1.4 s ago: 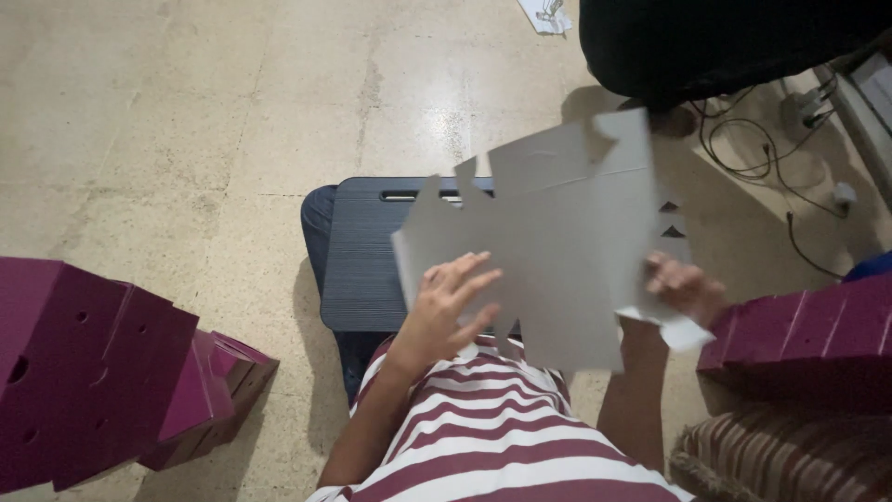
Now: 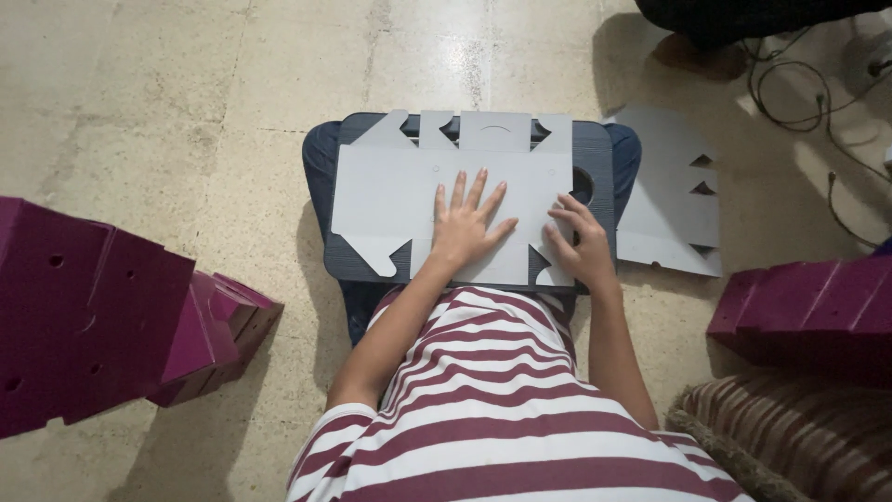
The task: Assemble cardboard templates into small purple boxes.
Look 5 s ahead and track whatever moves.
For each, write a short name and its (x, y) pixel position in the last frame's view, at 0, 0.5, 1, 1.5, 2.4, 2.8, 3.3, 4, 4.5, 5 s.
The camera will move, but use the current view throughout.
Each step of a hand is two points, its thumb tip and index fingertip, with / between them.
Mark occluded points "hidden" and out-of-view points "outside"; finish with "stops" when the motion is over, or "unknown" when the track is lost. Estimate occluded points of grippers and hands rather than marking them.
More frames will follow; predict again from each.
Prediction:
purple and white cardboard box template: (453, 199) (440, 200) (437, 196) (435, 197) (438, 197) (438, 199) (436, 198) (435, 196) (440, 198) (449, 197)
left hand: (517, 221)/(505, 185) (511, 213)/(499, 182) (497, 214)/(510, 189) (507, 217)/(507, 188) (508, 218)/(509, 190) (510, 219)/(510, 191) (509, 219)/(509, 189) (508, 219)/(507, 190) (507, 215)/(512, 184) (489, 208)/(492, 177)
right hand: (545, 226)/(548, 213) (554, 206)/(545, 191) (503, 225)/(499, 214) (520, 238)/(522, 237) (523, 169)/(528, 172) (525, 145)/(531, 148) (520, 182)/(528, 185) (517, 230)/(517, 218) (536, 214)/(532, 195) (484, 226)/(504, 183)

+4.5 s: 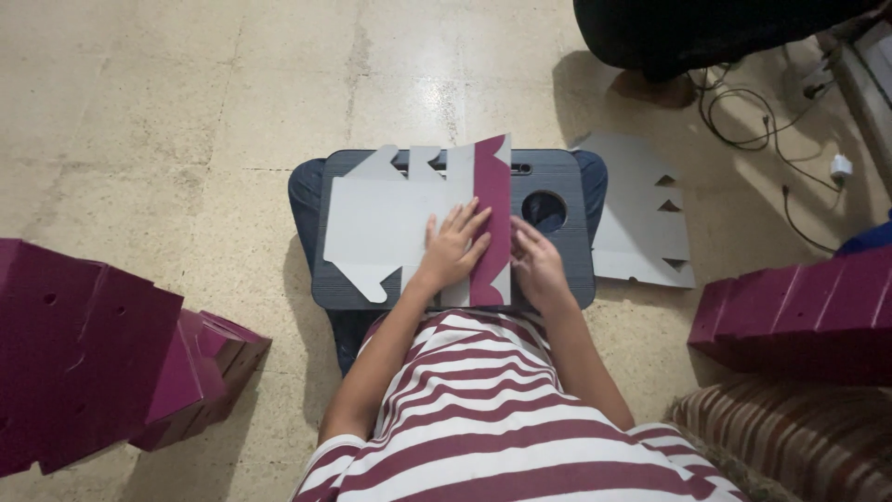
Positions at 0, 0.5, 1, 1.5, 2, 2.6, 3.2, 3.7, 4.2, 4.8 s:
purple and white cardboard box template: (425, 224) (433, 223) (436, 216) (432, 218) (415, 201) (420, 220) (422, 226) (420, 233) (424, 233) (405, 226)
left hand: (490, 238)/(493, 208) (472, 232)/(473, 203) (420, 225)/(426, 213) (441, 233)/(445, 208) (457, 224)/(453, 195) (461, 243)/(460, 214) (462, 249)/(460, 218) (464, 255)/(464, 227) (466, 256)/(465, 225) (433, 234)/(413, 218)
right hand: (517, 235)/(512, 218) (468, 249)/(485, 207) (450, 266)/(445, 235) (456, 261)/(443, 234) (474, 250)/(475, 244) (469, 219)/(472, 222) (468, 185)/(470, 192) (466, 185)/(470, 185) (468, 179)/(471, 179) (455, 283)/(455, 257)

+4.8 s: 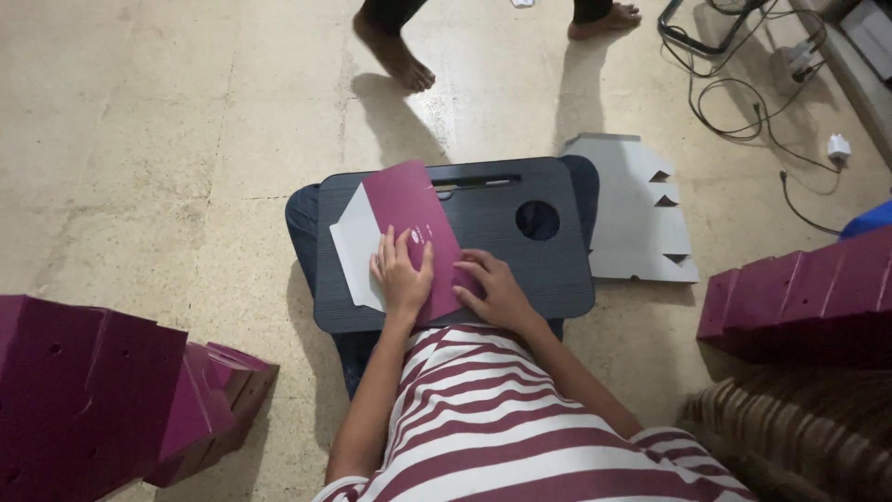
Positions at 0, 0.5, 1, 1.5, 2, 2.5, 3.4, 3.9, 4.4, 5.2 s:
purple and white cardboard box template: (403, 240) (412, 241) (426, 242) (431, 236) (436, 235) (456, 227) (467, 223) stops
left hand: (431, 246)/(411, 231) (386, 220)/(390, 215) (467, 236)/(449, 216) (514, 246)/(508, 200) (380, 266)/(345, 252) (360, 242)/(349, 224) (420, 239)/(391, 219) (438, 247)/(428, 218) (441, 258)/(433, 226) (409, 222)/(402, 222)
right hand: (455, 291)/(453, 266) (454, 289)/(451, 254) (506, 273)/(486, 226) (520, 283)/(538, 214) (534, 258)/(537, 218) (555, 242)/(563, 219) (483, 268)/(476, 241) (496, 268)/(470, 244) (469, 260)/(474, 234) (447, 278)/(443, 253)

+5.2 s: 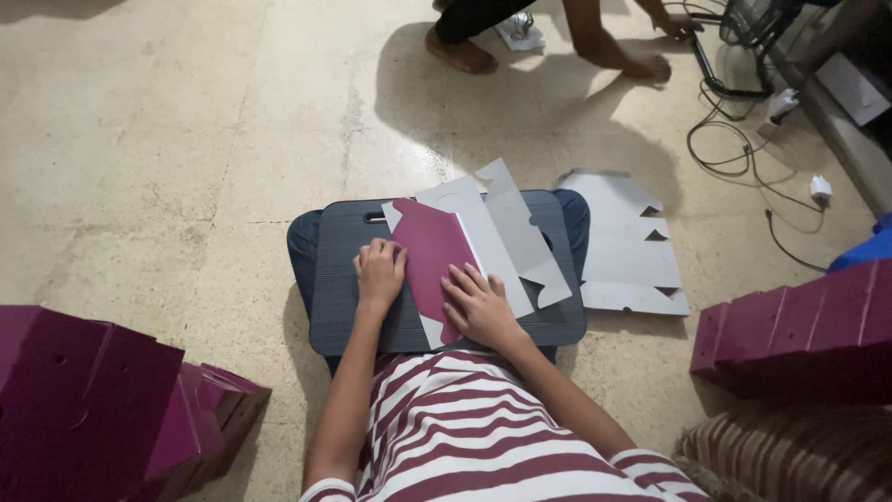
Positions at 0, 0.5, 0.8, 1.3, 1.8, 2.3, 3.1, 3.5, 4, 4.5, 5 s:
purple and white cardboard box template: (467, 254) (468, 252) (467, 251) (466, 254) (465, 252) (467, 252) (466, 252) (463, 251) (460, 254) (445, 257) (398, 263)
left hand: (407, 251)/(400, 250) (406, 237)/(395, 242) (409, 245)/(397, 247) (417, 274)/(405, 275) (428, 304)/(414, 305) (416, 278)/(405, 281) (406, 254)/(395, 257) (423, 299)/(411, 300) (453, 330)/(416, 284) (416, 309)/(379, 281) (300, 307)/(318, 304)
right hand: (443, 306)/(439, 282) (441, 304)/(441, 280) (439, 305)/(440, 279) (438, 305)/(440, 280) (438, 304)/(439, 279) (440, 305)/(439, 280) (440, 306)/(440, 282) (438, 306)/(438, 281) (447, 289)/(446, 265) (443, 275)/(431, 266) (521, 306)/(499, 295)

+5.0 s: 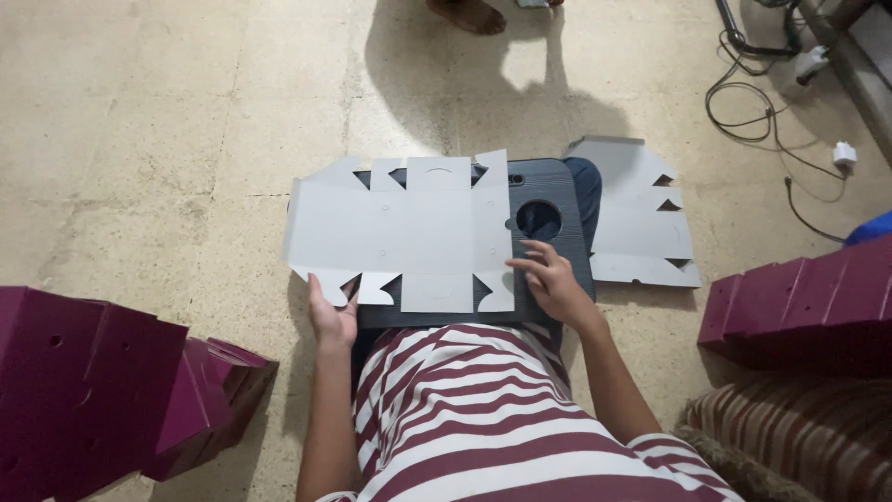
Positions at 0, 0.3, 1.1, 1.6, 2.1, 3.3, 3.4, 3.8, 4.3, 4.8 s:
purple and white cardboard box template: (404, 231) (391, 233) (384, 239) (379, 240) (374, 235) (395, 219) (399, 212) (395, 217) (394, 223) (391, 225)
left hand: (306, 277)/(324, 273) (307, 269)/(292, 279) (376, 270)/(351, 259) (514, 364)/(514, 355) (506, 344)/(507, 339) (467, 241)/(470, 266) (475, 242)/(476, 270) (458, 240)/(467, 276) stops
right hand: (531, 274)/(509, 263) (503, 288)/(491, 275) (479, 291)/(472, 285) (479, 294)/(464, 285) (464, 273)/(463, 270) (492, 253)/(493, 263) (495, 250)/(482, 270) (483, 251)/(476, 281) stops

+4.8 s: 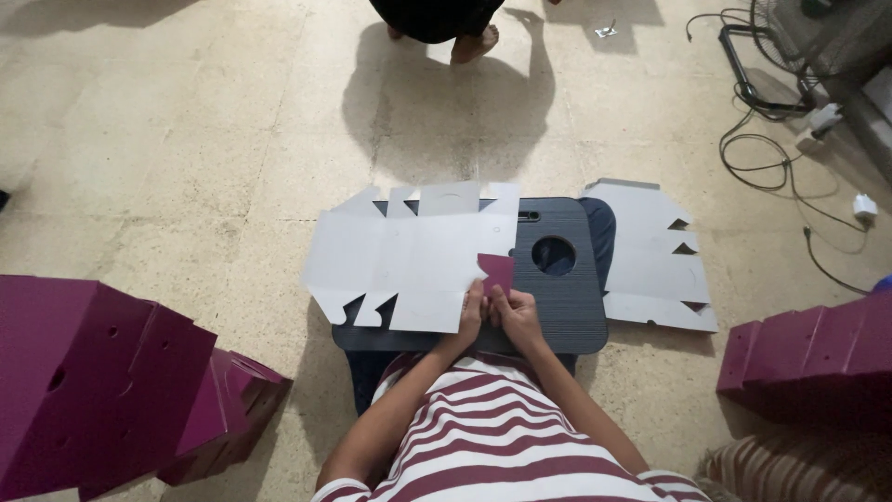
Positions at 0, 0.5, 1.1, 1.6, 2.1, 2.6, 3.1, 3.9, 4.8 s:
purple and white cardboard box template: (411, 255) (430, 248) (428, 242) (432, 244) (429, 245) (437, 248) (444, 249) (455, 246) (471, 246)
left hand: (476, 275)/(485, 311) (493, 284)/(491, 300) (467, 273)/(479, 290) (480, 274)/(484, 307) (474, 273)/(477, 309) (470, 271)/(476, 299) (470, 272)/(477, 302) (465, 268)/(476, 298) (457, 261)/(472, 289)
right hand: (494, 284)/(490, 316) (517, 277)/(509, 308) (517, 279)/(515, 308) (484, 283)/(483, 311) (486, 275)/(482, 302) (495, 276)/(492, 305) (498, 272)/(490, 305) stops

